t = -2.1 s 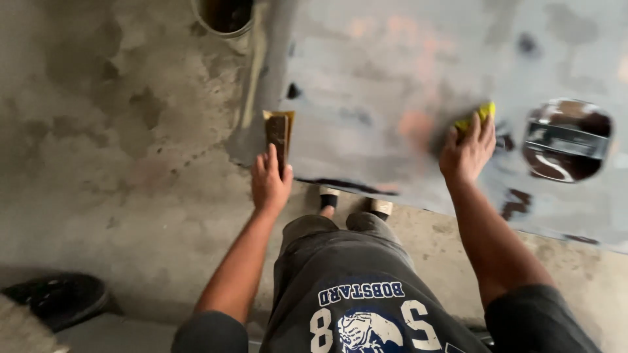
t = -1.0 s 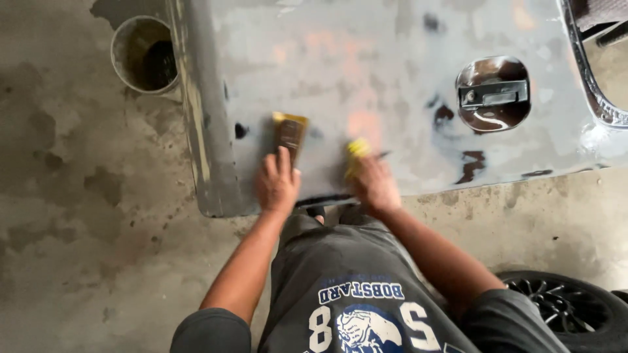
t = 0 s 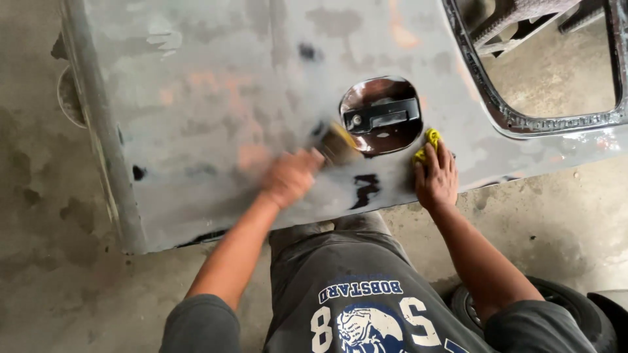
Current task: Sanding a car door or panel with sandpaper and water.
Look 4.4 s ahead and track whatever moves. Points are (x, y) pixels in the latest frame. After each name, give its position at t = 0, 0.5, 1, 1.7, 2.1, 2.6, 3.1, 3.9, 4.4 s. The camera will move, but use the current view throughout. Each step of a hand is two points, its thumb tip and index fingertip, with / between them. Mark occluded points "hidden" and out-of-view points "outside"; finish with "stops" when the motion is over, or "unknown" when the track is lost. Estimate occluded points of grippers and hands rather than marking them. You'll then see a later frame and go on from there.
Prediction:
brown sanding block with sandpaper: (317, 160) (343, 173) (366, 195) (281, 173) (278, 183) (300, 177) (416, 166) (363, 168) (405, 163)
yellow cloth: (428, 145) (431, 141) (433, 142) (354, 176) (361, 177) (438, 162) (530, 119) (523, 118) (519, 113)
left hand: (310, 172)/(314, 158) (327, 184)/(338, 161) (350, 200)/(364, 182) (290, 197)/(276, 172) (290, 202)/(273, 179) (314, 182)/(299, 164) (416, 171)/(414, 152) (382, 165)/(364, 156) (414, 156)/(406, 167)
right hand: (414, 165)/(426, 144) (420, 161)/(430, 139) (421, 161)/(431, 140) (352, 203)/(352, 182) (365, 201)/(363, 180) (440, 182)/(439, 162) (522, 140)/(528, 119) (518, 138)/(522, 117) (515, 133)/(518, 112)

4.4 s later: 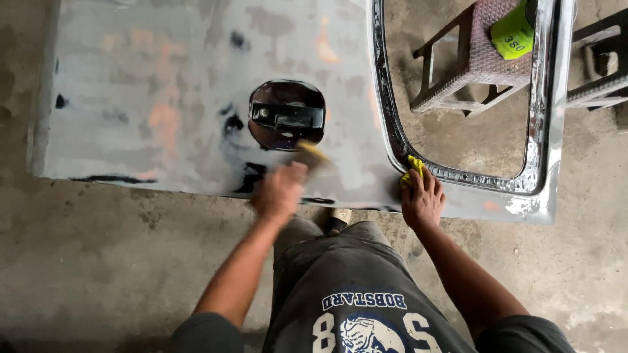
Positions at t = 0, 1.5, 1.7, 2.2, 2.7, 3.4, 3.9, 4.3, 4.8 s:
brown sanding block with sandpaper: (292, 174) (204, 137) (201, 116) (240, 111) (257, 73) (299, 57) (305, 48) (182, 4) (185, 86)
yellow cloth: (412, 170) (240, 100) (327, 108) (246, 160) (337, 99) (325, 81) (324, 81) (324, 83) outside
left hand: (298, 169)/(296, 179) (213, 152)/(206, 126) (210, 130)/(201, 103) (237, 119)/(236, 90) (259, 76)/(252, 58) (295, 55)/(300, 33) (302, 48)/(311, 31) (203, 18)/outside (195, 101)/(178, 79)
right hand: (403, 186)/(412, 169) (247, 117)/(240, 98) (330, 127)/(330, 108) (271, 174)/(261, 153) (336, 107)/(351, 90) (321, 93)/(330, 71) (318, 94)/(328, 71) (322, 91)/(330, 67) outside

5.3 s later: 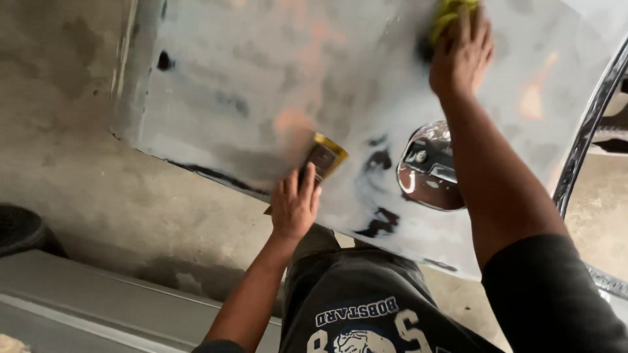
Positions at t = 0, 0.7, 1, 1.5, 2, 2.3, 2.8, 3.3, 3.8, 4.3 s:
brown sanding block with sandpaper: (311, 172) (357, 189) (316, 180) (335, 213) (357, 247) (356, 219) (362, 231) (302, 209) stops
yellow cloth: (452, 17) (398, 240) (425, 248) (419, 248) (426, 256) (454, 259) (518, 252) (351, 240) (358, 150) (355, 161)
left hand: (321, 192)/(314, 166) (359, 200)/(369, 180) (322, 202)/(331, 182) (337, 226)/(348, 212) (350, 251)/(367, 241) (363, 229)/(363, 211) (368, 241)/(371, 221) (313, 220)/(299, 199) (304, 218)/(293, 194) (309, 221)/(298, 196)
right hand: (430, 46)/(447, 15) (387, 260)/(397, 241) (410, 262)/(430, 249) (406, 264)/(423, 250) (417, 275)/(432, 257) (451, 279)/(457, 261) (505, 262)/(525, 252) (354, 265)/(348, 247) (365, 179)/(365, 149) (355, 195)/(352, 173)

